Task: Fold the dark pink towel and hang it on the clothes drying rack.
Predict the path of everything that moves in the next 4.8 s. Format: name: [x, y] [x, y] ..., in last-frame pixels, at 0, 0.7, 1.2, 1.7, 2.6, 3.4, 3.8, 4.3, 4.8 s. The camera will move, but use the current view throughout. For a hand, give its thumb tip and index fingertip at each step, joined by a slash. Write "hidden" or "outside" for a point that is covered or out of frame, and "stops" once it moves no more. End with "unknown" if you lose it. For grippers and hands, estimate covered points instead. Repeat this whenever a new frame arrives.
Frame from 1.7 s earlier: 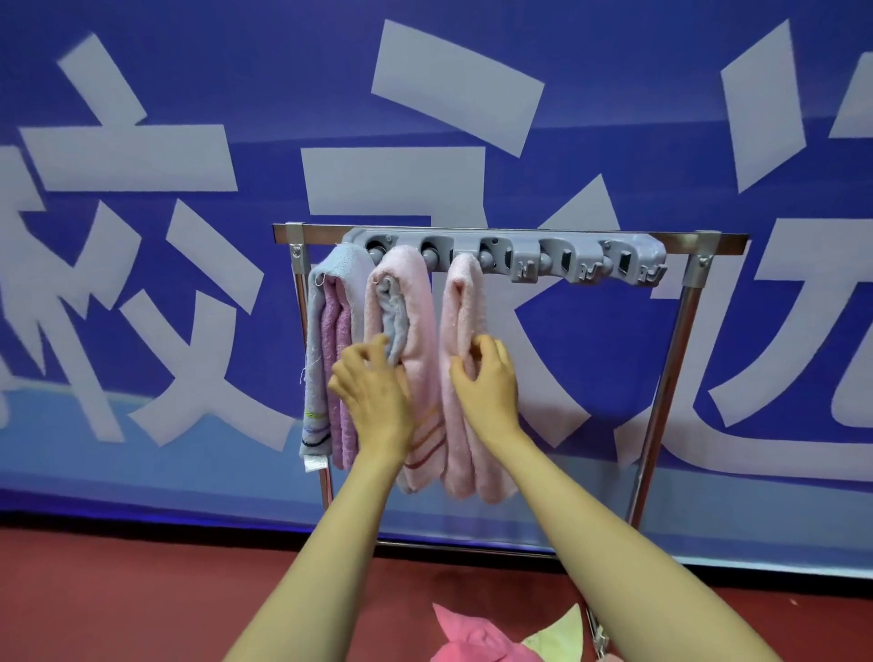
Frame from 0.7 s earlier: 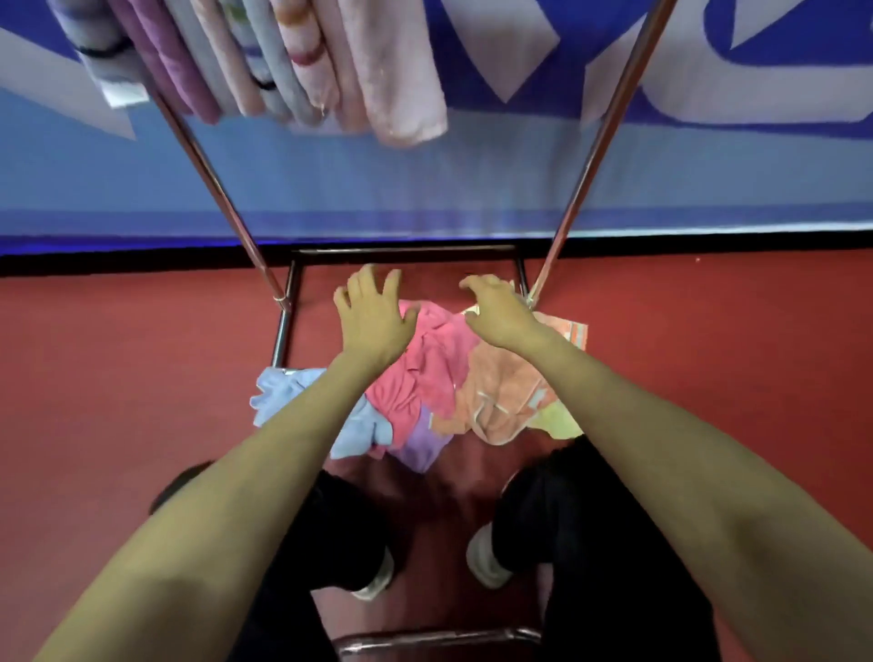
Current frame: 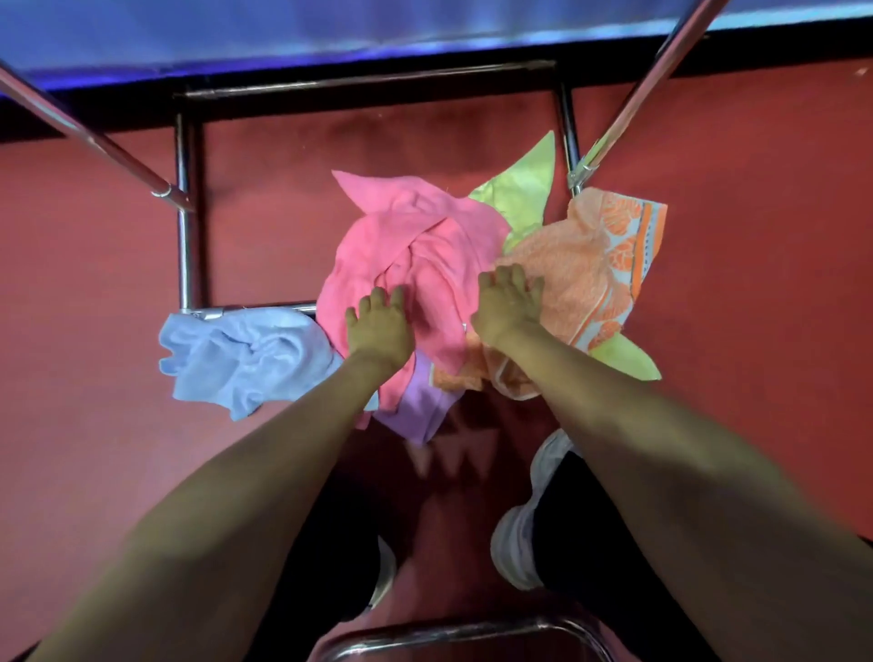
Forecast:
dark pink towel: [409, 289] [364, 310] hidden [223, 640] [330, 550] [320, 428] [316, 414] [282, 452] [365, 492]
left hand: [403, 321]/[394, 284] [422, 302]/[417, 290] [370, 255]/[357, 249] [277, 166]/[301, 236] [256, 232]/outside unknown
right hand: [481, 312]/[488, 274] [449, 258]/[446, 263] [470, 138]/[472, 146] [406, 273]/[390, 248] [352, 257]/[317, 259] [392, 173]/[336, 151] [370, 244]/[369, 234] [509, 163]/[509, 178] [365, 211]/[358, 214]

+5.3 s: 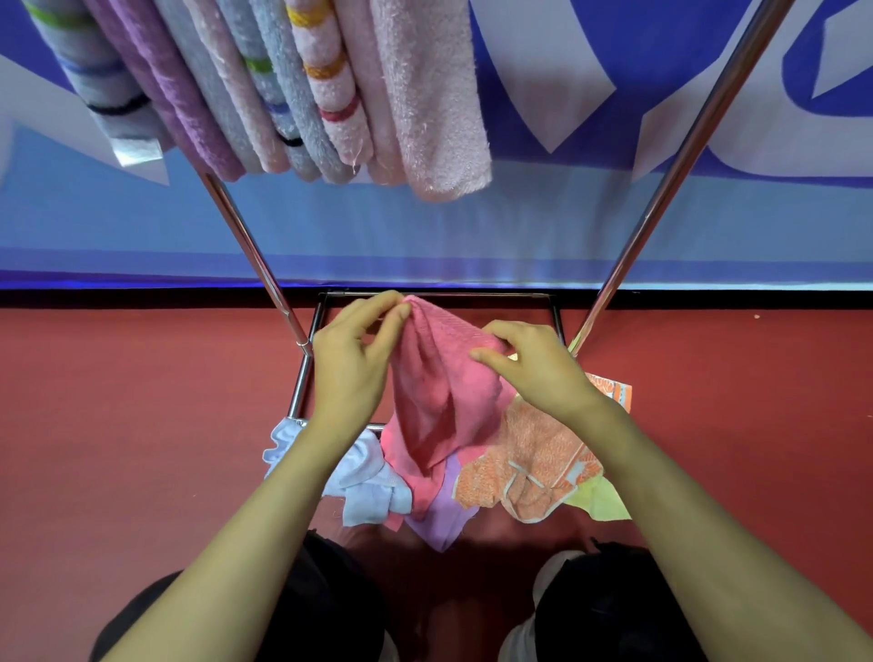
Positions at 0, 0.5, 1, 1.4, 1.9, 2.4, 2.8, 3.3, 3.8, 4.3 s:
dark pink towel: [436, 396] [431, 392] [437, 425] [440, 421] [437, 403] [417, 386] [420, 382] [436, 414] [487, 419] [773, 265]
left hand: [401, 309]/[405, 297] [381, 311]/[387, 306] [436, 345]/[423, 346] [443, 342]/[444, 345] [436, 337]/[427, 323] [402, 308]/[390, 292] [399, 305]/[386, 289] [364, 322]/[341, 320] unknown
right hand: [471, 351]/[485, 358] [510, 345]/[507, 346] [466, 371]/[458, 368] [451, 348]/[459, 349] [461, 350]/[462, 351] [480, 367]/[470, 349] [479, 358]/[477, 355] [522, 340]/[533, 331] outside unknown

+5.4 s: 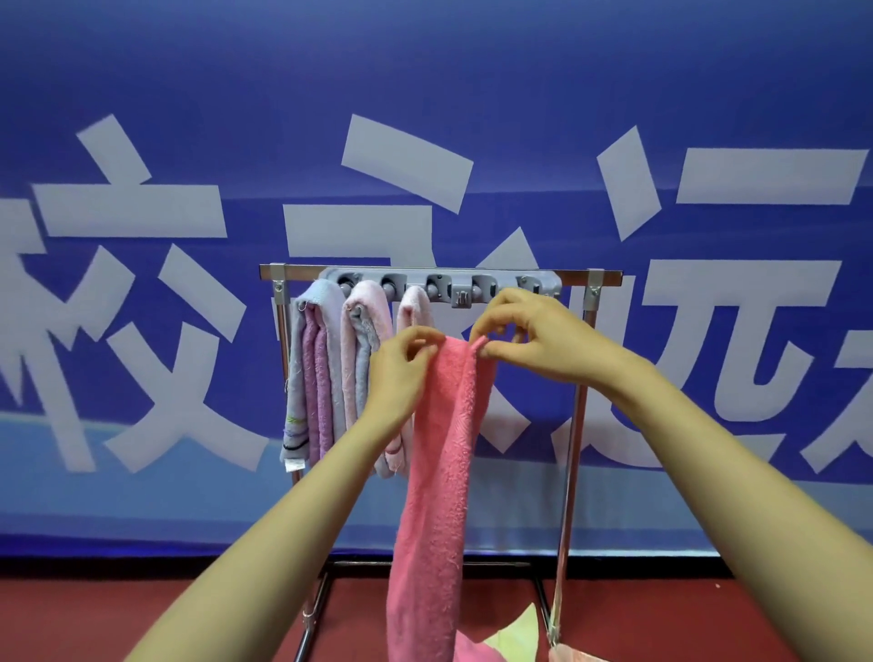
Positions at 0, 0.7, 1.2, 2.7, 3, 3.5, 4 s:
dark pink towel: [436, 491] [479, 490] [453, 496] [474, 509] [466, 507] [458, 500] [474, 501]
left hand: [434, 349]/[446, 340] [462, 345]/[444, 342] [456, 355]/[433, 338] [473, 374]/[439, 356] [459, 403]/[449, 387] [438, 433]/[428, 429] [447, 448]/[439, 443]
right hand: [477, 348]/[469, 346] [460, 346]/[471, 308] [454, 346]/[464, 310] [466, 361]/[464, 360] [473, 342]/[469, 340] [475, 324]/[471, 324] [463, 325]/[462, 320]

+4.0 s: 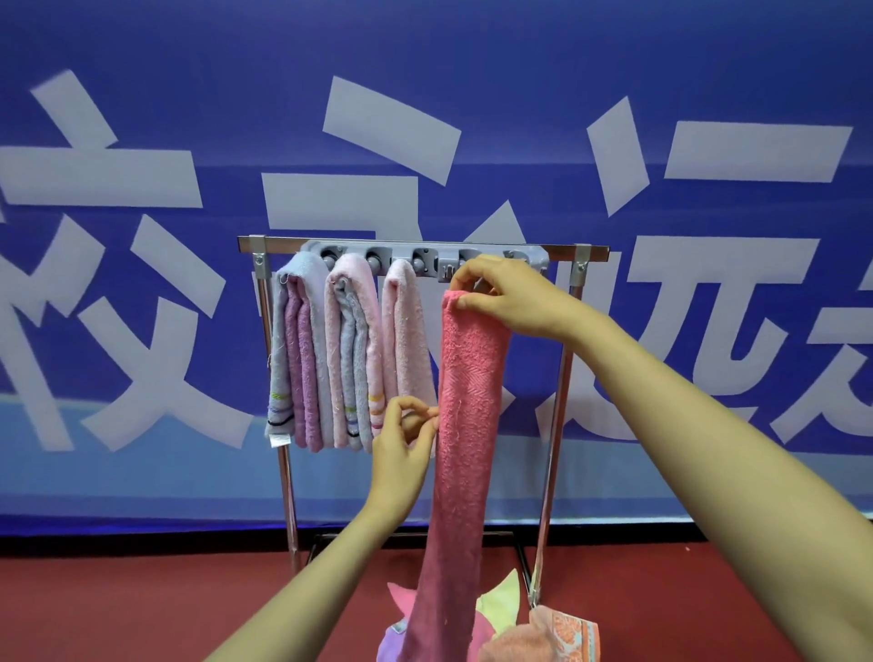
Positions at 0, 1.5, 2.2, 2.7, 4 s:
dark pink towel: [460, 471] [459, 476] [412, 510] [432, 491] [448, 490]
left hand: [433, 421]/[425, 416] [437, 476]/[421, 465] [425, 397]/[421, 393] [412, 394]/[408, 394] [416, 381]/[410, 383]
right hand: [450, 297]/[448, 292] [485, 295]/[489, 292] [481, 416]/[479, 436] [448, 412]/[468, 417] [464, 383]/[466, 368]

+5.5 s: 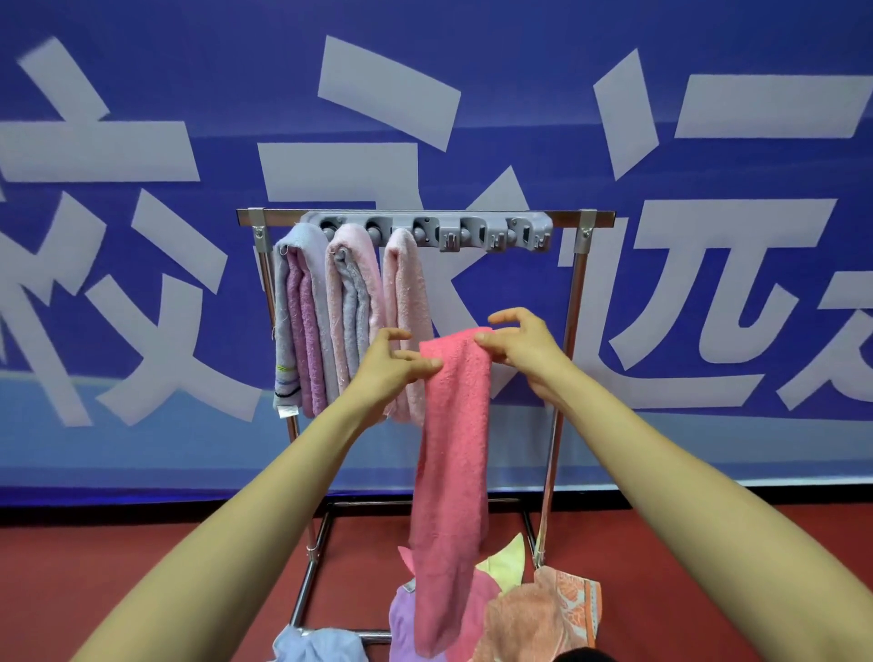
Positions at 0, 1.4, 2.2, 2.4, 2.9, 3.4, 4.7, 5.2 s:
dark pink towel: [452, 471] [433, 463] [423, 444] [430, 439] [430, 456] [434, 430] [392, 326] [389, 331]
left hand: [439, 363]/[413, 337] [414, 365]/[417, 325] [438, 343]/[437, 327] [439, 342]/[438, 328] [437, 339]/[431, 323] [425, 353]/[432, 345] [394, 221]/[388, 216] [389, 221]/[381, 210]
right hand: [475, 336]/[489, 322] [435, 363]/[448, 374] [442, 372]/[456, 382] [458, 341]/[461, 348] [438, 341]/[434, 333] [448, 333]/[444, 319] [412, 225]/[418, 225] [409, 222]/[408, 219]

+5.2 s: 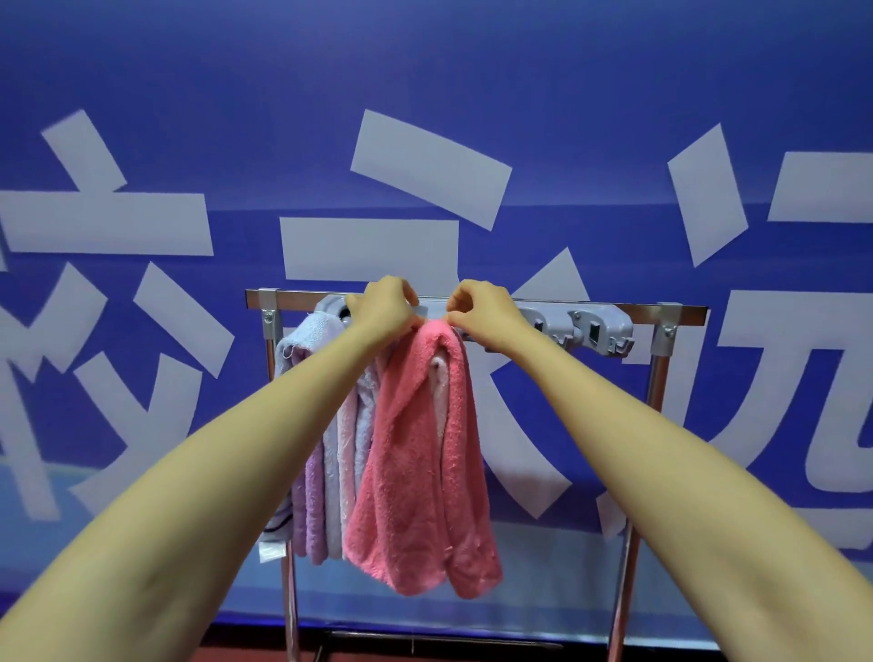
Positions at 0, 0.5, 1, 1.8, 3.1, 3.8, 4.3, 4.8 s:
light pink towel: [441, 403] [441, 403] [441, 403] [444, 467] [462, 468] [471, 462] [457, 469] [447, 468]
dark pink towel: [416, 457] [424, 466] [406, 461] [412, 465] [425, 448] [431, 439] [429, 456] [423, 454]
left hand: [423, 313]/[414, 299] [418, 362]/[395, 349] [378, 439]/[361, 437] [404, 452]/[389, 447] [419, 534]/[399, 511] [431, 553]/[418, 496] [419, 389]/[416, 367] [420, 350]/[412, 351]
right hand: [450, 316]/[448, 313] [457, 359]/[463, 342] [446, 412]/[463, 382] [472, 415]/[495, 381] [482, 409]/[495, 367] [482, 409]/[497, 365] [465, 420]/[483, 381] [459, 354]/[456, 345]

